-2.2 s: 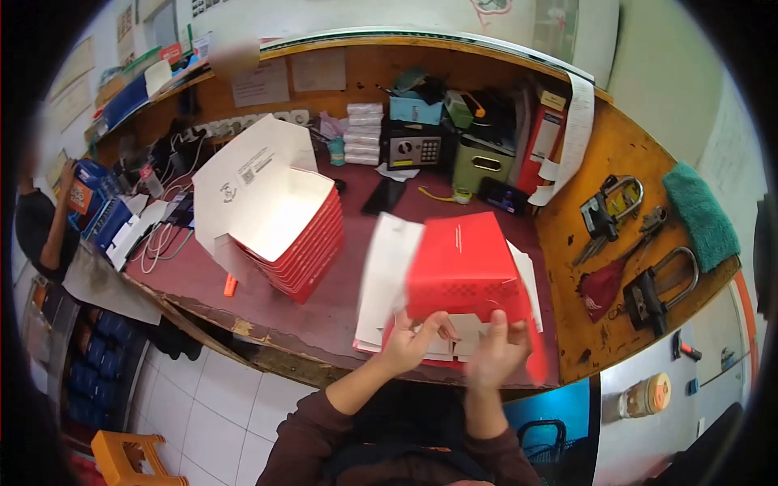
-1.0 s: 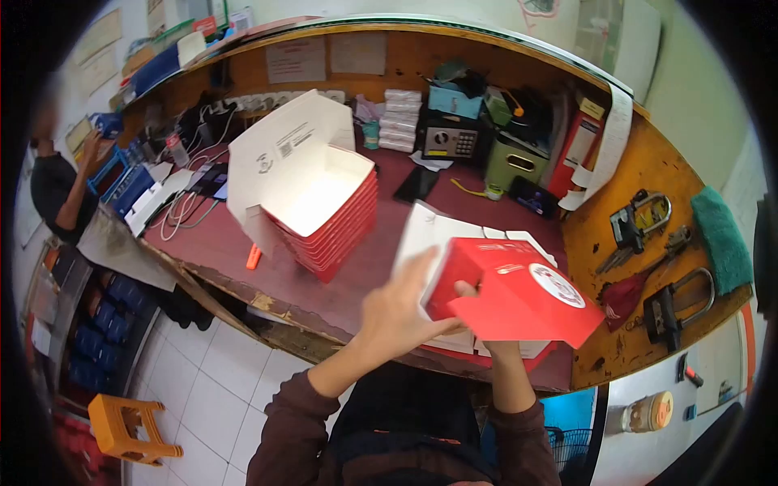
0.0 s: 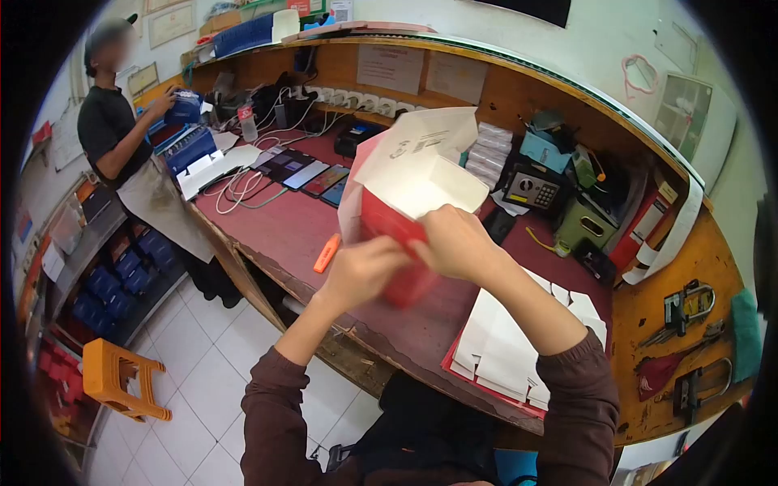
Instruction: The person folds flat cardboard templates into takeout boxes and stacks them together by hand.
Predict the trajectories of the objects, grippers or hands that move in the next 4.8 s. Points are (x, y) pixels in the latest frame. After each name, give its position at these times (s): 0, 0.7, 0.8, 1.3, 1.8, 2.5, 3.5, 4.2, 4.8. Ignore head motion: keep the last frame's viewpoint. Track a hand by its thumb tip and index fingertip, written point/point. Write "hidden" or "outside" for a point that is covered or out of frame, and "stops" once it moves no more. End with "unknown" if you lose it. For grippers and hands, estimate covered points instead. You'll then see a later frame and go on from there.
red and white cardboard takeout box: (419, 194) (432, 186) (437, 184) (437, 197) stops
red and white cardboard takeout box: (511, 340) (511, 340) (511, 340) (511, 340) (511, 340) (597, 297) (592, 339) (588, 338) (578, 387)
left hand: (394, 262)/(404, 257) (381, 245)/(387, 234) (382, 242)/(389, 229) (442, 264)/(428, 222) (485, 317)/(491, 282) (558, 314)/(558, 317) (555, 306)/(582, 318) (564, 352)/(559, 328) (556, 339)/(562, 339)
right hand: (418, 247)/(433, 241) (408, 228)/(410, 223) (403, 227)/(405, 223) (463, 171)/(477, 183) (534, 175)/(512, 176) (514, 379)/(498, 378) (604, 390)/(621, 376) (588, 387)/(600, 367) (545, 392)/(557, 372)

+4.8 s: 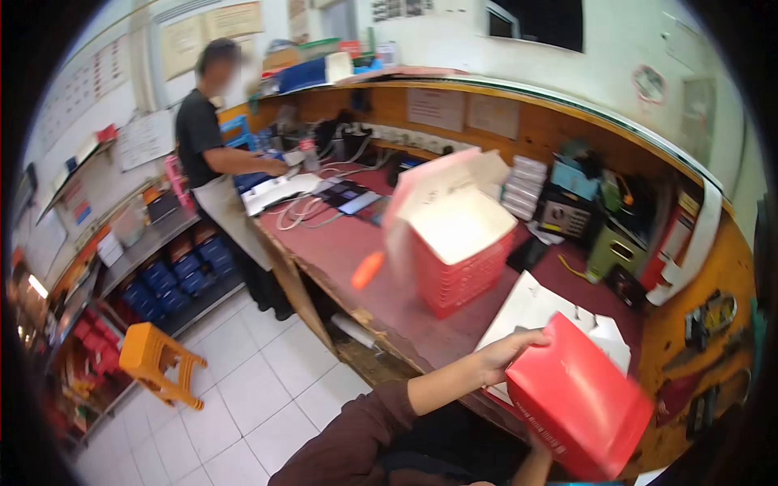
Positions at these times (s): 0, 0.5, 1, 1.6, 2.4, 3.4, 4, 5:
red and white cardboard takeout box: (575, 395) (564, 365) (589, 337) (585, 333) (563, 329) (535, 352) (505, 247) (452, 198)
left hand: (547, 338)/(559, 344) (511, 331)/(551, 316) (544, 387)/(568, 364) (551, 359)/(556, 352) (548, 366)/(553, 340) (524, 352)/(506, 380) (469, 300)/(461, 269) (430, 261)/(435, 257)
right hand: (542, 397)/(557, 380) (621, 416)/(616, 397) (595, 400)/(600, 383) (580, 383)/(597, 381) (574, 365)/(574, 363) (534, 380)/(549, 361) (482, 330)/(495, 319) (442, 254)/(455, 251)

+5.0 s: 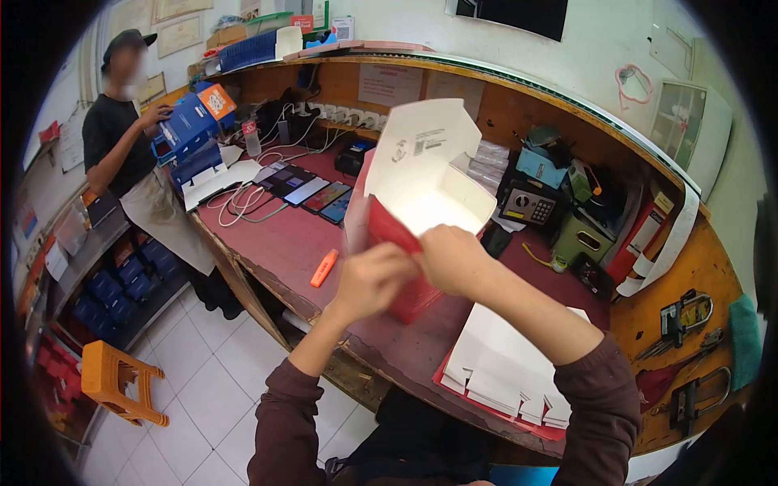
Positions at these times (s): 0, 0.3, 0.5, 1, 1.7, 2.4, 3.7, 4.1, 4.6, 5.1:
red and white cardboard takeout box: (432, 197) (438, 199) (444, 203) (440, 208) (430, 217) (422, 208) stops
red and white cardboard takeout box: (508, 362) (508, 362) (508, 362) (508, 362) (508, 362) (537, 355) (602, 321) (591, 332) (570, 378) (567, 366)
left hand: (405, 272)/(411, 267) (411, 282)/(420, 278) (377, 257)/(388, 243) (384, 256)/(394, 244) (432, 272)/(411, 260) (502, 402)/(514, 382) (572, 404)/(583, 389) (573, 387)/(579, 366) (518, 357)/(554, 378) (544, 385)/(540, 354)
right hand: (420, 264)/(434, 259) (402, 246)/(414, 248) (411, 243)/(414, 240) (413, 247)/(416, 244) (457, 186)/(469, 197) (554, 344)/(539, 329) (591, 412)/(596, 410) (593, 415)/(601, 425) (604, 413)/(606, 397) (561, 420)/(590, 396)

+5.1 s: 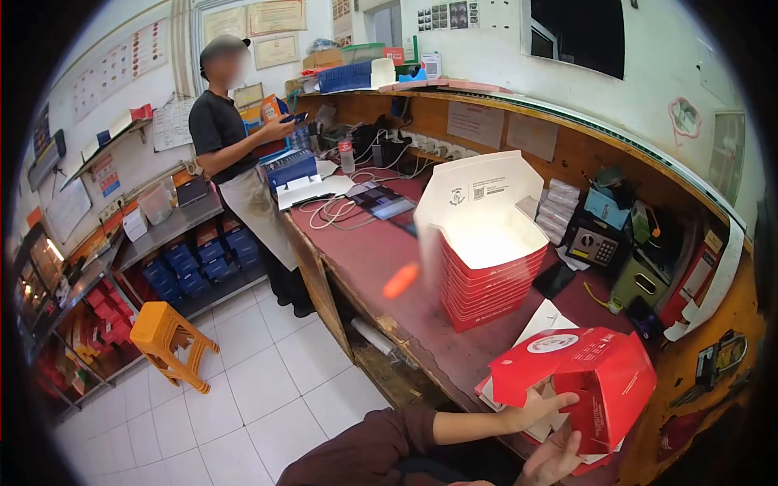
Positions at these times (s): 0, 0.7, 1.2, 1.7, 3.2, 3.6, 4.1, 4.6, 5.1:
red and white cardboard takeout box: (590, 377) (588, 384) (597, 411) (585, 379) (590, 358) (610, 381) (591, 369) (569, 361) (564, 285)
left hand: (569, 399)/(571, 370) (562, 408)/(563, 394) (551, 363)/(567, 378) (536, 388)/(557, 402) (571, 398)/(577, 388) (535, 365)/(556, 378) (556, 383)/(549, 399) (546, 375)/(538, 388) (526, 321)/(512, 287)
right hand: (576, 433)/(608, 414) (548, 435)/(577, 418) (536, 433)/(555, 425) (601, 445)/(610, 425) (597, 402)/(602, 399) (597, 400)/(616, 395) (572, 400)/(586, 387) (561, 388)/(573, 374) (513, 354)/(533, 331)

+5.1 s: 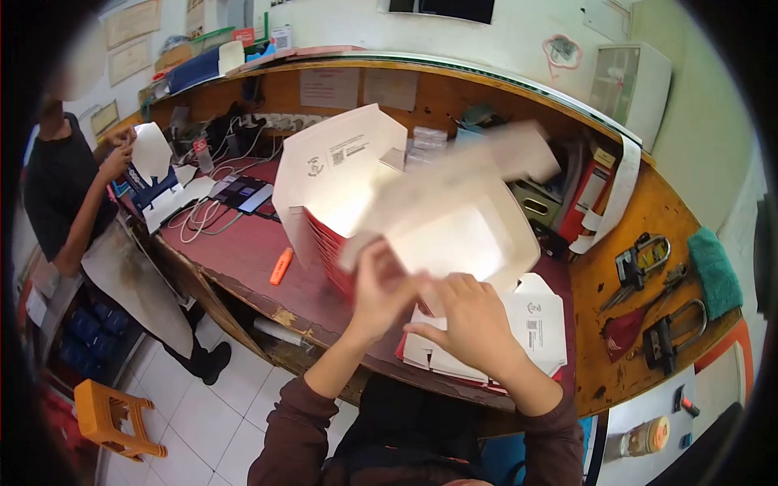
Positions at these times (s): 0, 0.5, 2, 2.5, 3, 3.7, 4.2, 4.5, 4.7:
red and white cardboard takeout box: (452, 231) (342, 175) (369, 174) (363, 194) (365, 197) (366, 190) stops
red and white cardboard takeout box: (529, 326) (529, 326) (529, 326) (529, 326) (529, 326) (480, 310) (517, 279) (515, 231) (506, 275)
left hand: (422, 277)/(396, 245) (325, 243)/(329, 232) (316, 237)/(322, 222) (365, 243)/(341, 203) (370, 238)/(342, 225) (463, 372)/(474, 334) (486, 292)/(481, 297) (511, 305)/(516, 282) (521, 327)/(516, 290)
right hand: (419, 315)/(433, 286) (346, 228)/(349, 212) (333, 211)/(338, 208) (378, 152)/(398, 159) (385, 150)/(402, 162) (506, 202)/(479, 214) (470, 357)/(461, 357) (537, 347)/(529, 342) (580, 365)/(575, 347)

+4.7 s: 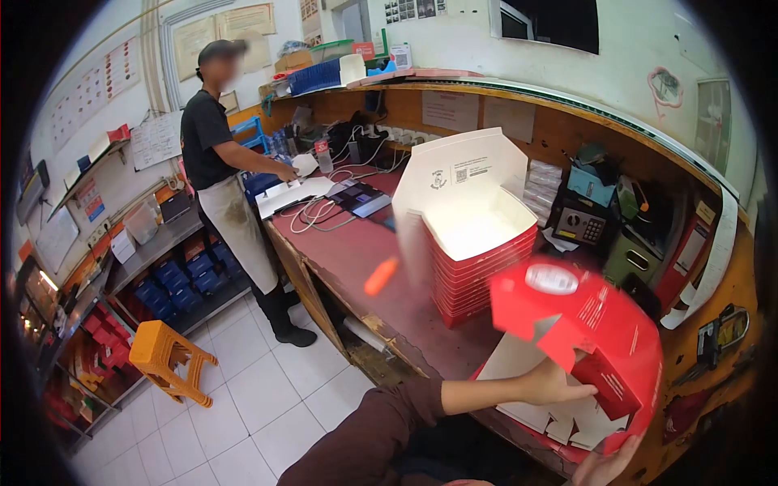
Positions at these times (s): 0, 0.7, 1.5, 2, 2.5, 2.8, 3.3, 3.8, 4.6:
red and white cardboard takeout box: (590, 328) (596, 356) (619, 369) (615, 366) (560, 406) (574, 379) (591, 381) (585, 335) (594, 366)
left hand: (588, 385)/(594, 346) (559, 365)/(588, 363) (575, 380)/(581, 374) (572, 377)/(575, 369) (534, 367)/(553, 347) (531, 454)/(568, 431) (568, 409)/(566, 416) (551, 373)/(555, 358) (541, 367)/(563, 366)
right hand: (629, 439)/(631, 418) (625, 432)/(622, 425) (591, 415)/(616, 393) (572, 400)/(591, 392) (617, 446)/(622, 428) (616, 430)/(620, 410) (601, 427)/(603, 410) (613, 451)/(615, 427) (599, 406)/(599, 408)

